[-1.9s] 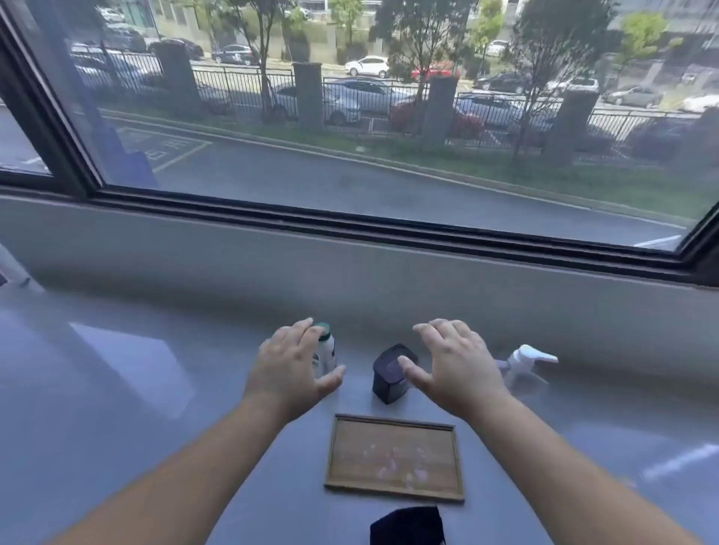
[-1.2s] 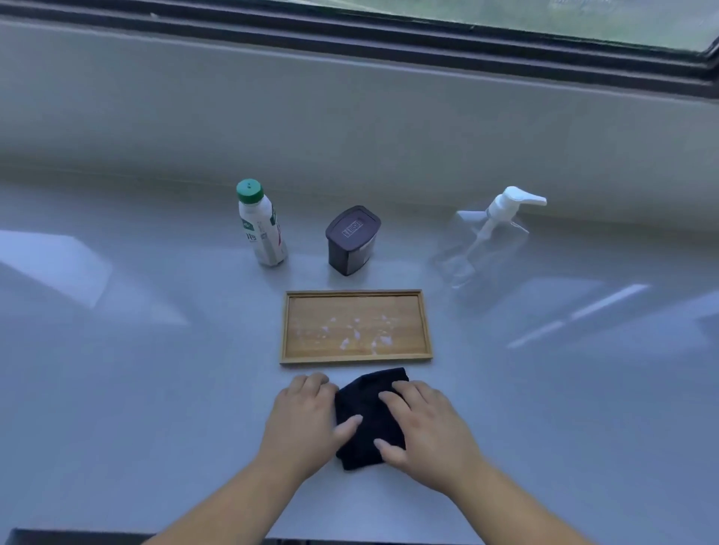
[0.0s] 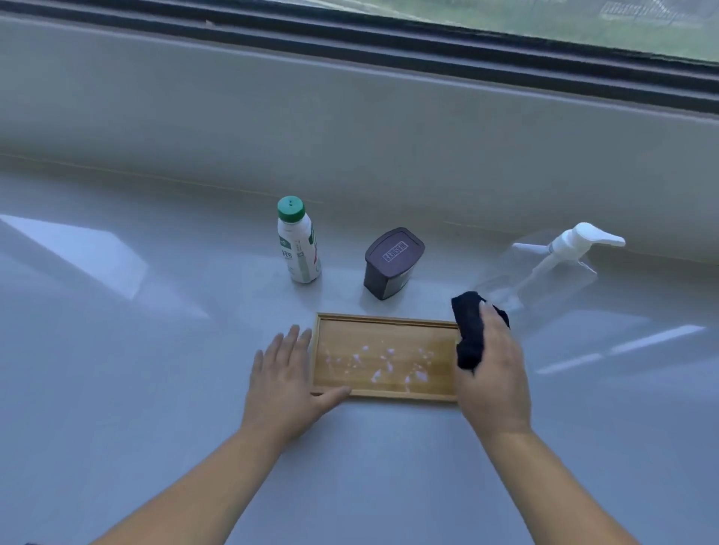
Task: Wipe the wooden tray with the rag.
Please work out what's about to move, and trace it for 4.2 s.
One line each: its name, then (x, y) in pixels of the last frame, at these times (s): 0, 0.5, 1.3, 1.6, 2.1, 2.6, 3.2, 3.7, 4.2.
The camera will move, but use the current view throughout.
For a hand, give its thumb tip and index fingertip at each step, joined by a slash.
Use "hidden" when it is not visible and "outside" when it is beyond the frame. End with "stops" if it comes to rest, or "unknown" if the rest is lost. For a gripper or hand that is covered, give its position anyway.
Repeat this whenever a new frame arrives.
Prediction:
dark navy rag: (474, 326) (359, 322) (361, 355) (340, 322) (343, 293) (313, 331) (461, 314) (346, 358) (397, 457)
left hand: (346, 385)/(304, 330) (339, 381)/(307, 329) (346, 382)/(310, 332) (340, 382)/(312, 334) (349, 386)/(309, 331) (337, 382)/(315, 331) (349, 384)/(313, 331) (328, 380)/(314, 331) (346, 382)/(312, 332)
right hand: (458, 353)/(482, 308) (336, 359)/(357, 323) (361, 399)/(362, 373) (332, 357)/(332, 328) (353, 316)/(345, 317) (325, 366)/(331, 367) (461, 350)/(458, 315) (337, 415)/(337, 380) outside/(387, 475)

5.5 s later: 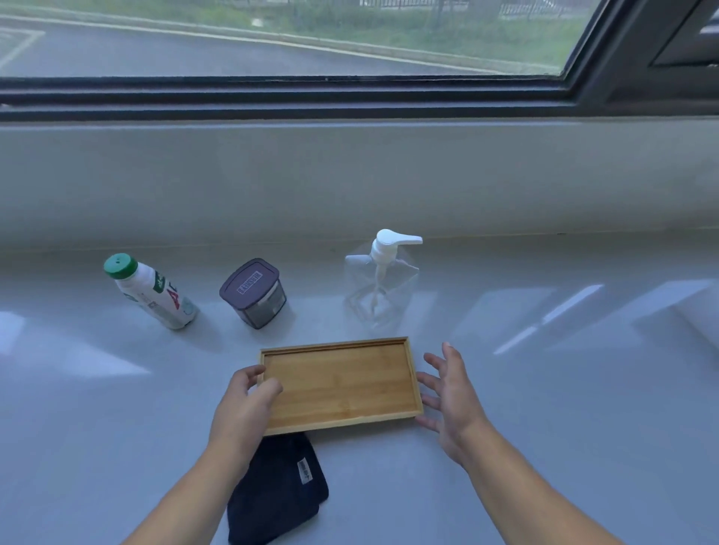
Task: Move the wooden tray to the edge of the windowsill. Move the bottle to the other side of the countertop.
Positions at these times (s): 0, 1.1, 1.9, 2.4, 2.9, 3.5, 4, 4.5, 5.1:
rectangular wooden tray: (339, 385) (487, 349) (493, 318) (481, 285) (472, 270) (470, 268) (477, 252) stops
left hand: (275, 385)/(266, 366) (463, 333)/(447, 321) (489, 292)/(467, 279) (478, 259)/(459, 249) (471, 242)/(453, 239) (484, 246)/(450, 239) (496, 326)/(461, 292) (186, 422)/(140, 374) (93, 350)/(42, 320)
right hand: (446, 345)/(423, 352) (624, 314)/(585, 324) (616, 272)/(571, 300) (581, 233)/(561, 274) (556, 219)/(548, 252) (551, 232)/(559, 236) (528, 316)/(546, 276) (260, 424)/(294, 340) (134, 363)/(177, 308)

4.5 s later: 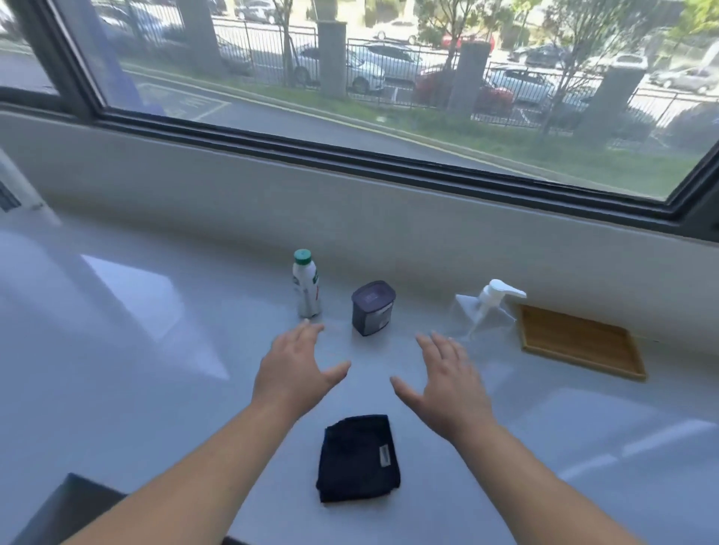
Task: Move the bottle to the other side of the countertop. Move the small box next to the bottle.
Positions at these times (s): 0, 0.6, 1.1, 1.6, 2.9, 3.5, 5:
white bottle with green cap: (306, 284) (306, 284) (306, 287) (252, 289) hidden hidden hidden
left hand: (345, 358)/(319, 321) (288, 300)/(260, 274) (318, 279)/(304, 268) (259, 283)/(244, 274) unknown
right hand: (395, 376)/(421, 333) (307, 317)/(333, 294) (325, 294)/(322, 299) (265, 293)/(260, 298) unknown

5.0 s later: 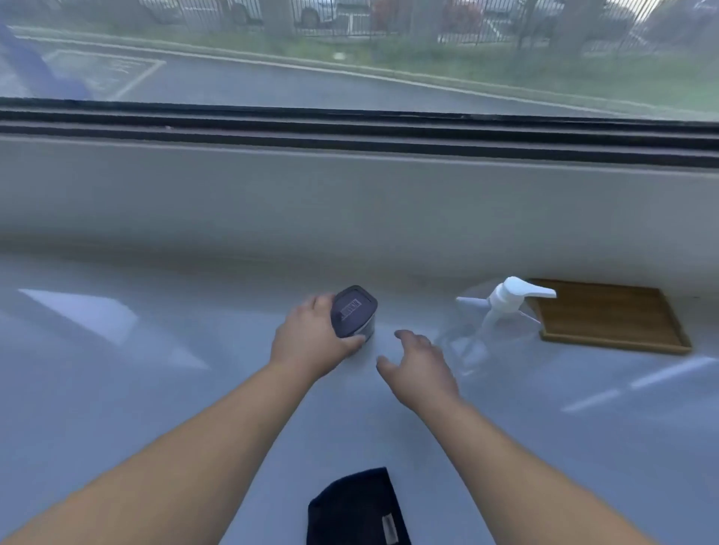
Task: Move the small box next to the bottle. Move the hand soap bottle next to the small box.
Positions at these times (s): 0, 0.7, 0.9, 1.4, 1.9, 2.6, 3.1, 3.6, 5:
small dark purple lidded box: (354, 314) (266, 359) (116, 443) hidden hidden hidden hidden hidden hidden
clear hand soap bottle with white pump: (491, 324) (491, 324) (491, 324) (491, 324) (491, 324) (491, 324) (491, 324) (491, 324) (451, 328)
left hand: (363, 337)/(337, 301) (276, 368)/(252, 344) (116, 462)/(87, 434) unknown
right hand: (382, 358)/(398, 333) (285, 362)/(274, 370) (141, 445)/(135, 450) outside unknown

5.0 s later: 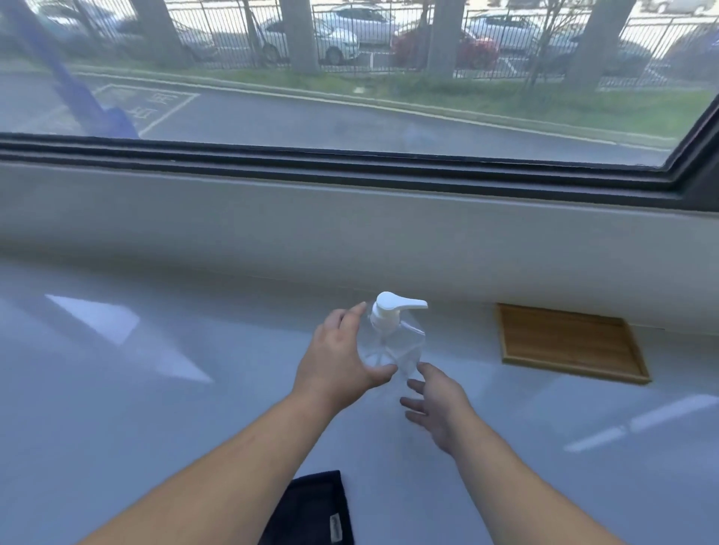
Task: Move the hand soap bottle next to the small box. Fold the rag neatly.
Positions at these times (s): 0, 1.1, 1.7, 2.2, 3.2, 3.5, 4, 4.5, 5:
dark navy rag: (312, 514) (312, 514) (312, 514) (312, 514) (312, 514) (312, 514) (302, 537) (338, 472) (358, 395)

